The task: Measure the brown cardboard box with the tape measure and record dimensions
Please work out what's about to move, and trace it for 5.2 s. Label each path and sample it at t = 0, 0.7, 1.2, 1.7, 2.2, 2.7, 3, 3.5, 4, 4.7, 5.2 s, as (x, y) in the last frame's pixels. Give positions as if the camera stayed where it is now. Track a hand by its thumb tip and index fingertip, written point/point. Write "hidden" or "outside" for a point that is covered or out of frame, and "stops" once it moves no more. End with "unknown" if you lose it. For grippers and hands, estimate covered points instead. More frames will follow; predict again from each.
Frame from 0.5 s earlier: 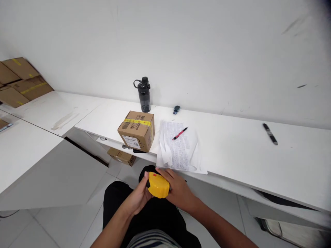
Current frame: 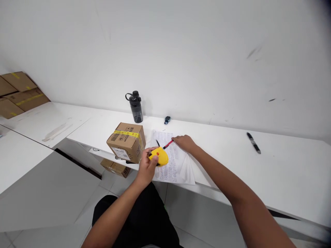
yellow tape measure: (159, 157) (162, 146) (162, 146) (163, 147) (162, 146) (164, 146) (165, 146) (164, 147) (160, 160) (161, 141) (140, 137)
red and black pen: (169, 143) (191, 156) (189, 156) (190, 156) (190, 155) (190, 157) (191, 157) (190, 157) (178, 159) (153, 161) (153, 161)
left hand: (156, 156)/(155, 150) (161, 144)/(159, 141) (161, 145)/(159, 142) (162, 146)/(154, 145) (161, 146)/(153, 147) (163, 149)/(155, 150) (163, 148)/(155, 151) (163, 149)/(156, 152) (152, 160)/(142, 166) (108, 124)/(108, 130) (119, 131)/(114, 136)
right hand: (177, 140)/(174, 138) (180, 152)/(179, 158) (178, 153)/(181, 162) (178, 153)/(182, 162) (178, 152)/(182, 162) (179, 152)/(183, 161) (180, 152)/(185, 161) (180, 150)/(179, 151) (165, 163)/(166, 143) (157, 144)/(162, 134) (139, 141)/(137, 132)

